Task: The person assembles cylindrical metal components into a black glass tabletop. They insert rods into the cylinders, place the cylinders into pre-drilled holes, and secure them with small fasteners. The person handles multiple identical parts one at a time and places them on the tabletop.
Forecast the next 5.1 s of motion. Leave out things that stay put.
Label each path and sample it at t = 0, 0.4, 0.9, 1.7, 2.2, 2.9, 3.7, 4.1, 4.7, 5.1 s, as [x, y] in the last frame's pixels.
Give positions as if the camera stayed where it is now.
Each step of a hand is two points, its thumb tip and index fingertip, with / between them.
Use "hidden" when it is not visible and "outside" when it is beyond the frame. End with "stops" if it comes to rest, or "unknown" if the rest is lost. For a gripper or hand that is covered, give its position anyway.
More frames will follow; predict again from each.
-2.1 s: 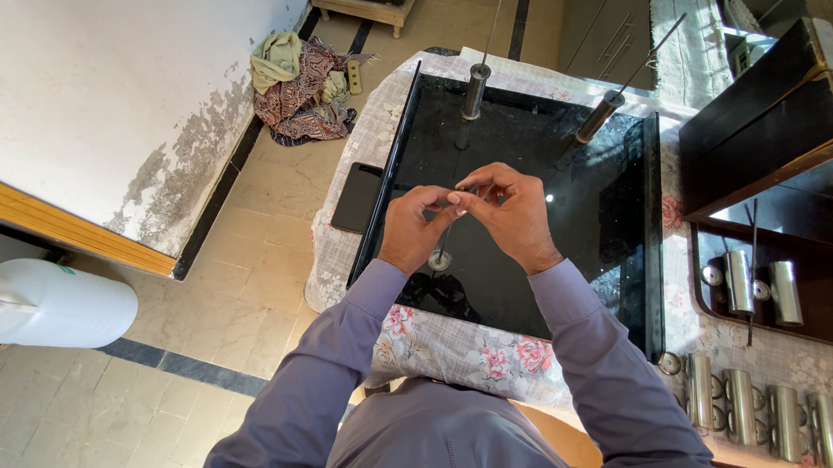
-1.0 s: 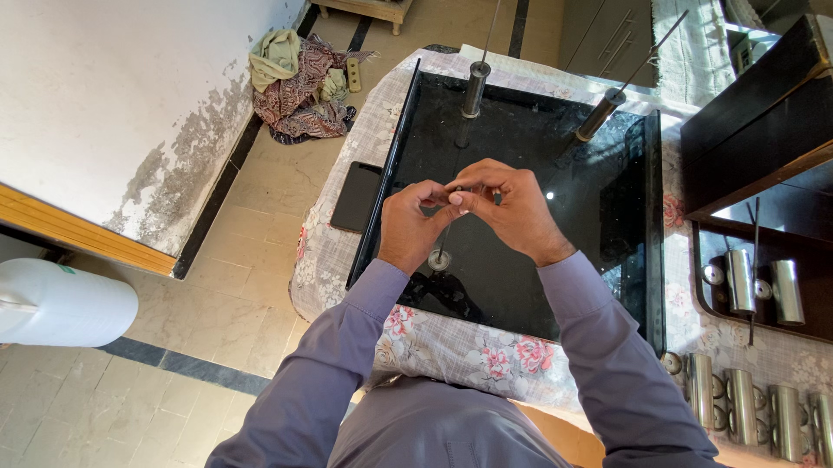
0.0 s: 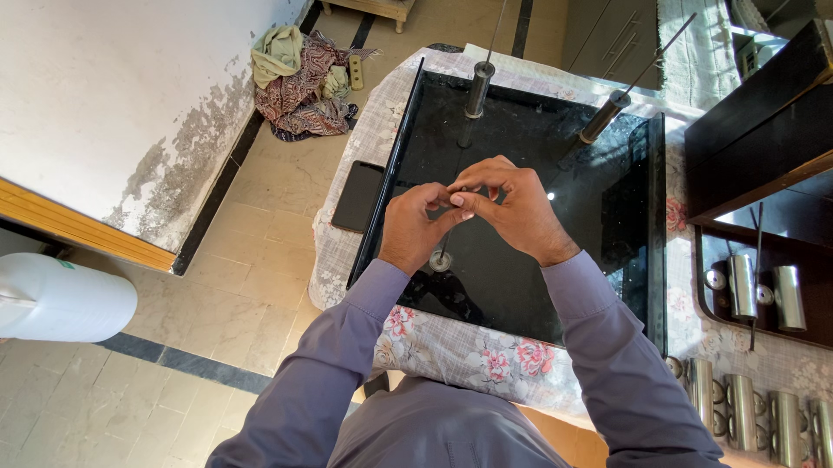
thin threaded metal rod: [448, 233] [448, 234] [456, 219] [458, 220] [456, 224] [450, 228] [452, 232] stops
left hand: [473, 214]/[456, 203] [470, 213]/[458, 207] [461, 235]/[452, 228] [449, 248]/[442, 242] [445, 253]/[443, 240] [450, 244]/[444, 235] [469, 214]/[460, 203] [471, 212]/[456, 207] [468, 217]/[457, 208] [436, 252]/[424, 222]
right hand: [455, 200]/[452, 189] [454, 199]/[455, 191] [451, 225]/[461, 222] [443, 246]/[449, 239] [444, 254]/[449, 241] [438, 258]/[447, 256] [463, 201]/[451, 190] [461, 202]/[457, 191] [457, 195]/[463, 185] [487, 253]/[507, 218]

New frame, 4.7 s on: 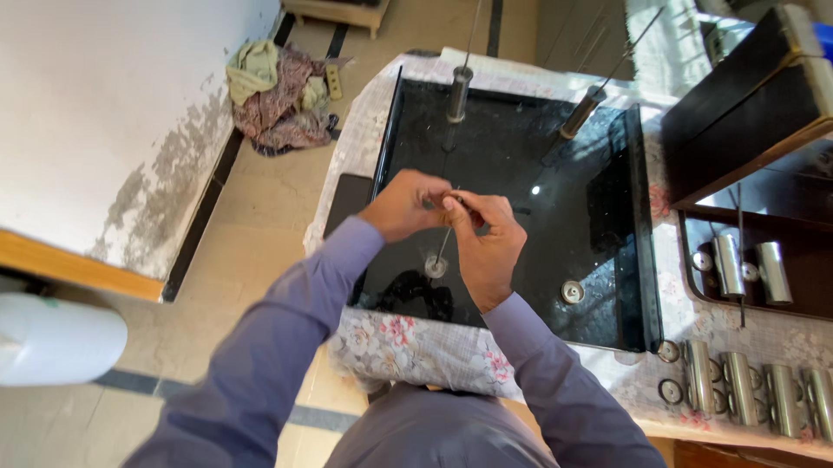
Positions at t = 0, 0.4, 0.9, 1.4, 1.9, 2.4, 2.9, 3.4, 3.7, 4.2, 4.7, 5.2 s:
shiny steel tube: [773, 272] [773, 272] [773, 272] [773, 272] [773, 272] [767, 271] [806, 244] [670, 265] [582, 237] [503, 220] [471, 217] [459, 219]
left hand: [460, 221]/[449, 213] [432, 257]/[419, 229] [628, 338]/[624, 317] [818, 353]/[813, 333] [781, 259]/[780, 245] [768, 263]/[764, 251] [822, 273]/[793, 246] [719, 295]/[679, 266] [619, 272]/[583, 236] [513, 236]/[500, 199] [487, 234]/[466, 204] [475, 236]/[452, 208]
right hand: [448, 201]/[454, 192] [481, 254]/[497, 220] [702, 371]/[751, 338] outside [798, 292]/[821, 280] [767, 285]/[782, 281] [813, 278]/[816, 251] [672, 309]/[666, 267] [580, 280]/[581, 232] [491, 237]/[494, 190] [469, 239]/[465, 202] [460, 246]/[454, 211]

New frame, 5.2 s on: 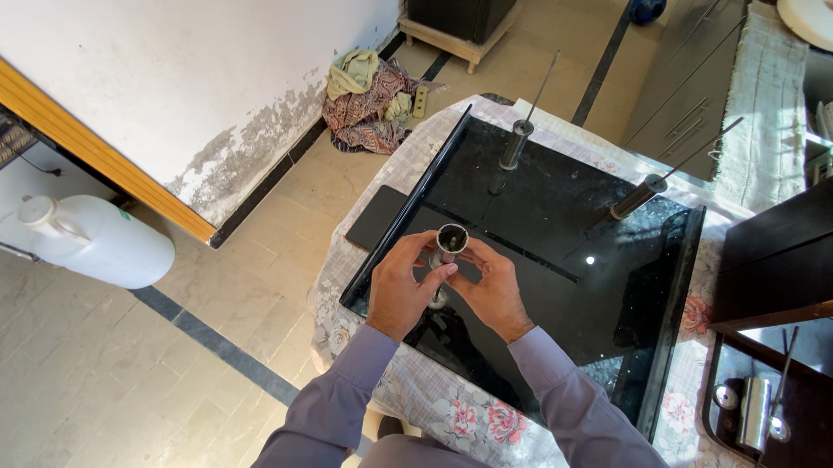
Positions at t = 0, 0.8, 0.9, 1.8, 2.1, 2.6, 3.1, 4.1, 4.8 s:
shiny steel tube: [448, 247] [447, 275] [446, 277] [451, 277] stops
left hand: [454, 267]/[438, 233] [426, 310]/[416, 277] [425, 309]/[416, 277] [436, 306]/[419, 266] stops
right hand: [442, 274]/[447, 238] [442, 292]/[443, 268] [440, 293]/[442, 273] [439, 295]/[441, 270] [435, 288]/[442, 268] [431, 298]/[432, 274] [432, 261]/[439, 269] [428, 256]/[436, 265] [429, 266]/[436, 276]

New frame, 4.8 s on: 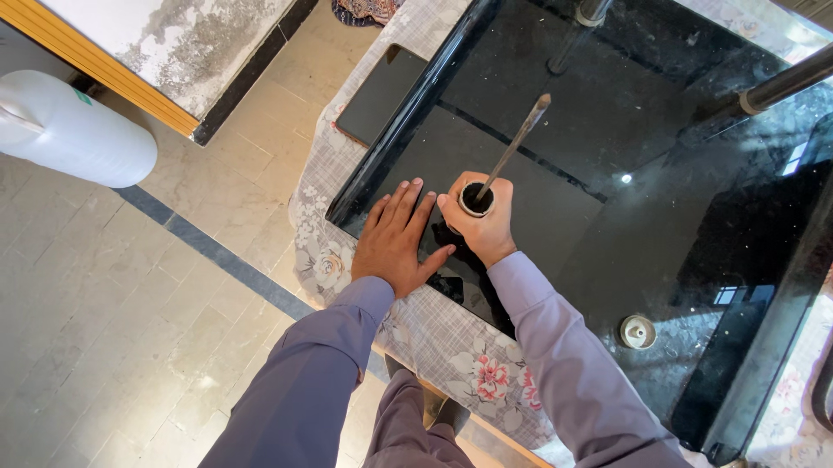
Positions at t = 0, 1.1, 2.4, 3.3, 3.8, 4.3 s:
right hand: [441, 195]/[451, 210] [446, 201]/[455, 213] [441, 185]/[453, 197] [445, 187]/[455, 202] [429, 211]/[445, 213] [427, 216]/[446, 195]

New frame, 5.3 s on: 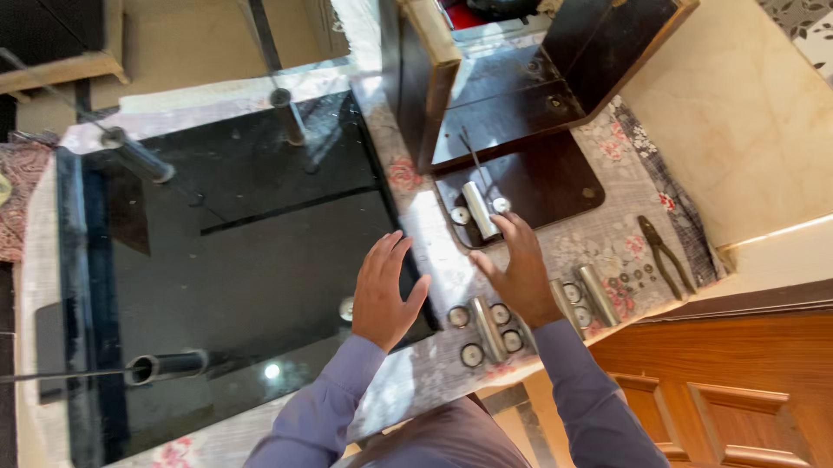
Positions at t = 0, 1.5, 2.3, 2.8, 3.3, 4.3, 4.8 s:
thin threaded metal rod: [78, 374] [78, 374] [78, 374] [70, 376] [95, 366] [81, 360] [81, 360]
shiny steel tube: [167, 367] [167, 367] [167, 367] [167, 367] [167, 367] [151, 360] [149, 362]
round metal end cap: [501, 205] [446, 209] [35, 377] outside outside [88, 380] [102, 375]
left hand: [426, 278]/[408, 241] [431, 221]/[423, 210] [28, 408]/outside [29, 384]/[7, 375] [72, 379]/[47, 367] [174, 358]/[150, 335] [176, 359]/[158, 338]
right hand: [473, 254]/[495, 215] [451, 230]/[453, 197] [96, 377]/[72, 321] outside [38, 409]/outside [133, 381]/[101, 346] [153, 373]/[111, 356]

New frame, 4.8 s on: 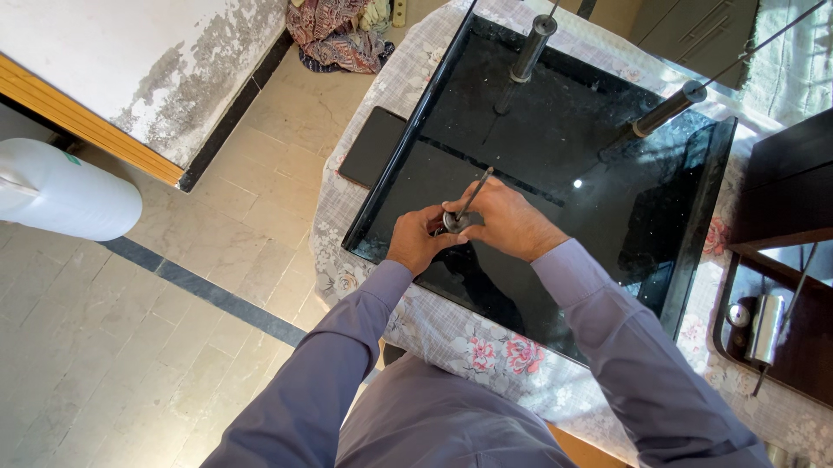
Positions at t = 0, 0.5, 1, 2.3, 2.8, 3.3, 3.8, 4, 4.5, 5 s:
shiny steel tube: [441, 226] [440, 223] [440, 222] [440, 226] [440, 224] [440, 220] [442, 224] [440, 223] [446, 231] [511, 294]
left hand: [465, 241]/[457, 214] [463, 239]/[457, 209] [463, 241]/[455, 213] [453, 242]/[449, 213] [453, 239]/[452, 208] [462, 240]/[452, 211] [454, 241]/[453, 215] [463, 238]/[454, 210] [458, 246]/[455, 210] [535, 309]/[511, 246]
right hand: [461, 242]/[444, 206] [449, 236]/[459, 209] [455, 243]/[456, 210] [453, 251]/[441, 195] [438, 235]/[456, 210] [463, 239]/[450, 202] [451, 249]/[448, 200] [458, 244]/[451, 204] [448, 254]/[482, 192] [612, 334]/[658, 283]

